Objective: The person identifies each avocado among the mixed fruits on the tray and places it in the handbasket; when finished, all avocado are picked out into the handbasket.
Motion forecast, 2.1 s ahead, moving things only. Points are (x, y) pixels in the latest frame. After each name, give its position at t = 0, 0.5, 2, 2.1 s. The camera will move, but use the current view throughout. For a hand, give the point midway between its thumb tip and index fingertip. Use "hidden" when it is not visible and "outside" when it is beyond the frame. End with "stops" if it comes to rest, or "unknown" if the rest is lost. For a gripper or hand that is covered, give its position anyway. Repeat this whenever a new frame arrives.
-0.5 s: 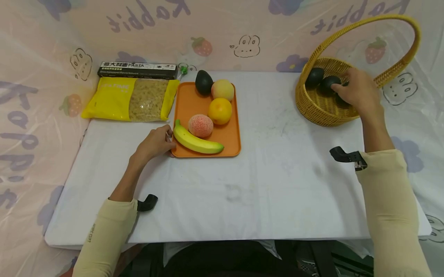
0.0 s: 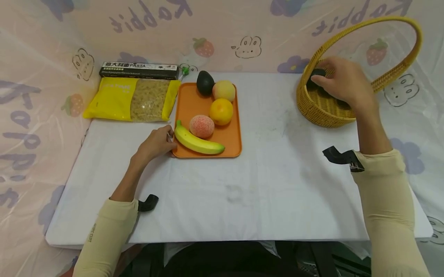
right hand: (321, 70) (287, 67) (202, 67) (202, 69)

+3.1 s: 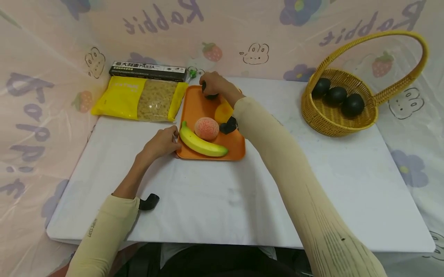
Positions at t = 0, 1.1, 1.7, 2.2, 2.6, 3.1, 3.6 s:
dark green avocado: (210, 90) (210, 77) (246, 71) (302, 58) (343, 76) (338, 94) (326, 99)
right hand: (203, 87) (205, 76) (240, 68) (303, 54) (343, 73) (338, 91) (327, 96)

